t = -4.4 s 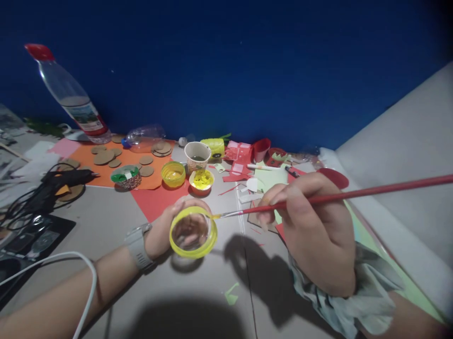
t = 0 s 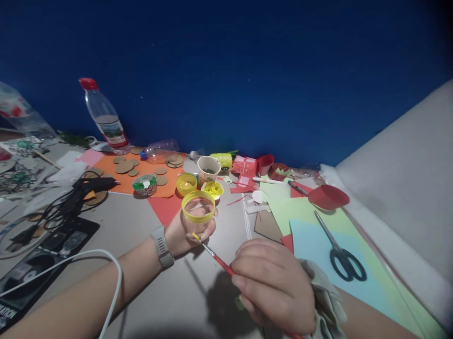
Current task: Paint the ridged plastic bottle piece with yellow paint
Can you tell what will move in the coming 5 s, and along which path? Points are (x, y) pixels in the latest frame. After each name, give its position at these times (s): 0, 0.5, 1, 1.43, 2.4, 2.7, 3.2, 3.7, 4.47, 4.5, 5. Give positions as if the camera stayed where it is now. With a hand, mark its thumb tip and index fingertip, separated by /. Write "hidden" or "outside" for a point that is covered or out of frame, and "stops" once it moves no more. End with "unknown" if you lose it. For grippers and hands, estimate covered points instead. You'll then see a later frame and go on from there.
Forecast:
ridged plastic bottle piece, partly yellow: (198, 212) (202, 208) (216, 225) (228, 252) (229, 267) stops
long red paintbrush: (246, 284) (252, 281) (319, 270) (320, 231) (314, 230) (315, 230) (312, 231) (316, 231) (315, 230) (314, 230) (325, 227)
left hand: (205, 199)/(215, 215) (190, 188)/(208, 206) (210, 218)/(214, 207) (221, 235)/(237, 229) (228, 247)/(236, 249) (227, 247)/(234, 249) (230, 250)/(235, 250) stops
right hand: (244, 292)/(231, 285) (254, 297)/(252, 293) (351, 294)/(319, 274) (316, 224)/(294, 242) (290, 227)/(281, 243) (285, 228)/(279, 243) (289, 226)/(282, 244) (287, 227)/(281, 244) (286, 226)/(281, 243) (285, 226)/(280, 244) (287, 226)/(284, 243)

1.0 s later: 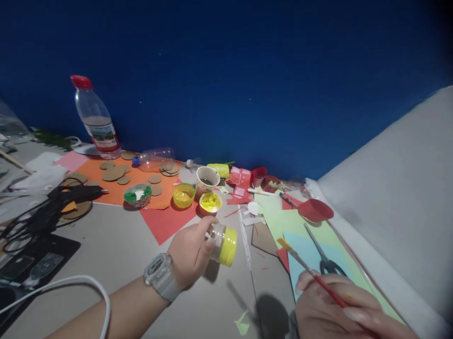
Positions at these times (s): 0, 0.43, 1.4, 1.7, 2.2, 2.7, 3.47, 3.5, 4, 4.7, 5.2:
ridged plastic bottle piece, partly yellow: (222, 244) (235, 275) (237, 292) stops
long red paintbrush: (336, 298) (330, 254) (321, 251) (320, 251) (318, 252) (322, 252) (322, 251) (320, 251) (330, 247) (325, 250) (332, 258)
left hand: (217, 238)/(218, 223) (230, 256)/(241, 247) (235, 270)/(241, 269) (237, 270)/(239, 270) (240, 275)/(241, 270) stops
right hand: (372, 324)/(338, 303) (325, 247)/(304, 264) (297, 247)/(289, 263) (291, 248)/(286, 264) (296, 246)/(290, 265) (293, 246)/(288, 265) (292, 246)/(288, 264) (291, 246)/(288, 264) (293, 245)/(291, 263) (289, 246)/(287, 263) (294, 254)/(294, 272)

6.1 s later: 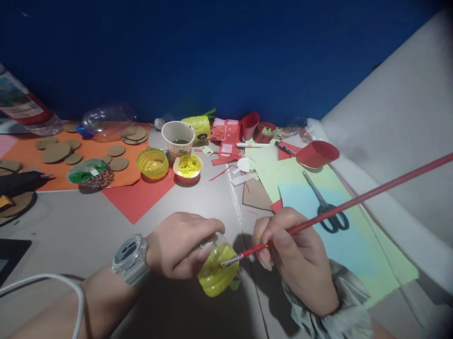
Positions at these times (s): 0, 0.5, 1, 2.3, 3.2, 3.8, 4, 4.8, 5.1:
ridged plastic bottle piece, partly yellow: (217, 266) (217, 267) (218, 266) (219, 265) (218, 266) (220, 271) stops
long red paintbrush: (336, 210) (341, 206) (342, 215) (330, 237) (337, 226) (351, 208) (355, 207) (334, 204) (321, 209)
left hand: (214, 253)/(222, 239) (216, 252)/(224, 238) (218, 252)/(224, 238) (217, 251)/(224, 238) (216, 254)/(224, 237) (213, 267)/(229, 239) stops
right hand: (273, 224)/(267, 241) (282, 215)/(278, 237) (288, 215)/(287, 238) (286, 235)/(278, 252) (291, 217)/(292, 239) (291, 205)/(293, 227) (293, 207)/(295, 230) (288, 205)/(284, 228) (297, 202)/(291, 229)

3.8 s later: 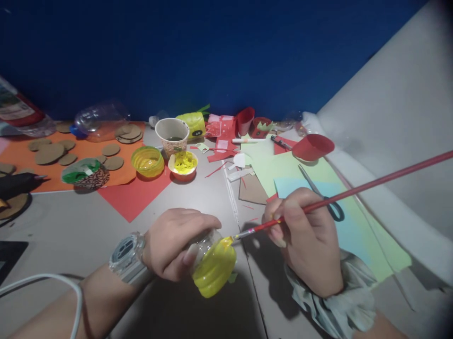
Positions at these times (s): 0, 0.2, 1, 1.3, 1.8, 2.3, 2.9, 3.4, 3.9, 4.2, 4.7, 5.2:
long red paintbrush: (338, 197) (341, 196) (323, 194) (310, 199) (303, 193) (284, 200) (280, 203) (279, 201) (290, 199) (317, 201) (337, 196) (333, 192)
right hand: (282, 196)/(284, 218) (283, 199)/(286, 221) (279, 197)/(275, 220) (287, 193)/(282, 220) (273, 191)/(276, 213) (267, 193)/(266, 216) (263, 197)/(261, 220) (263, 195)/(263, 219) (265, 195)/(265, 215) (269, 209)/(270, 228) (277, 200)/(278, 219) (275, 197)/(276, 217)

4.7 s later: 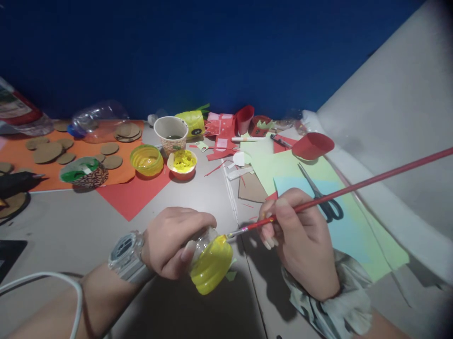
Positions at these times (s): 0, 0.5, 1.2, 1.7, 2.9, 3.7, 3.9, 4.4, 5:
ridged plastic bottle piece, partly yellow: (210, 261) (210, 265) (207, 269) (207, 272) (208, 276) (209, 275) (209, 274) (211, 270) (211, 269)
long red paintbrush: (336, 194) (332, 190) (318, 193) (308, 191) (279, 199) (285, 199) (287, 199) (289, 199) (285, 205)
left hand: (201, 254)/(216, 234) (196, 260)/(217, 234) (187, 279)/(213, 239) (186, 282)/(214, 242) (185, 298)/(214, 245) (186, 292)/(214, 244) (190, 285)/(215, 243) (194, 283)/(217, 242) (198, 276)/(218, 240)
right hand: (276, 198)/(277, 217) (274, 195)/(275, 215) (274, 194)/(274, 217) (268, 193)/(268, 214) (262, 193)/(264, 214) (268, 191)/(268, 214) (272, 190)/(269, 214) (268, 193)/(270, 215) (265, 198)/(266, 220)

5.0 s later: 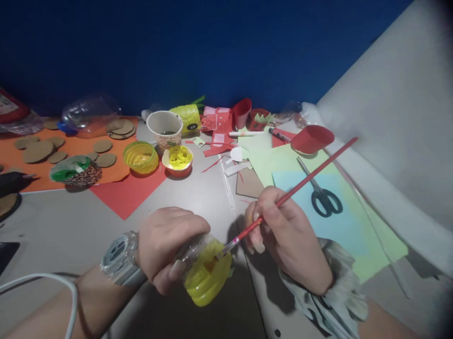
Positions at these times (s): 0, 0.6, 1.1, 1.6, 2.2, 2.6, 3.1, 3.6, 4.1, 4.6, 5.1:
ridged plastic bottle piece, partly yellow: (205, 269) (203, 248) (205, 259) (209, 263) (204, 271) (207, 259) (209, 259) (205, 271) (201, 279) (203, 285) (208, 284)
long red paintbrush: (282, 201) (298, 190) (298, 193) (284, 202) (280, 200) (300, 207) (320, 202) (308, 194) (306, 192) (291, 197) (287, 196)
left hand: (190, 277)/(213, 238) (188, 247)/(207, 216) (187, 260)/(210, 223) (186, 269)/(217, 223) (173, 276)/(212, 232) (188, 258)/(210, 224) (191, 260)/(212, 225) (184, 277)/(215, 234) (168, 294)/(214, 240) outside/(219, 244) outside/(219, 243)
right hand: (261, 194)/(263, 216) (287, 177)/(281, 193) (269, 190)/(270, 211) (264, 192)/(258, 213) (265, 188)/(264, 211) (265, 210)/(263, 228) (269, 207)/(266, 227) (271, 193)/(271, 215) (269, 190)/(269, 213) (270, 190)/(270, 213) (270, 185)/(275, 210)

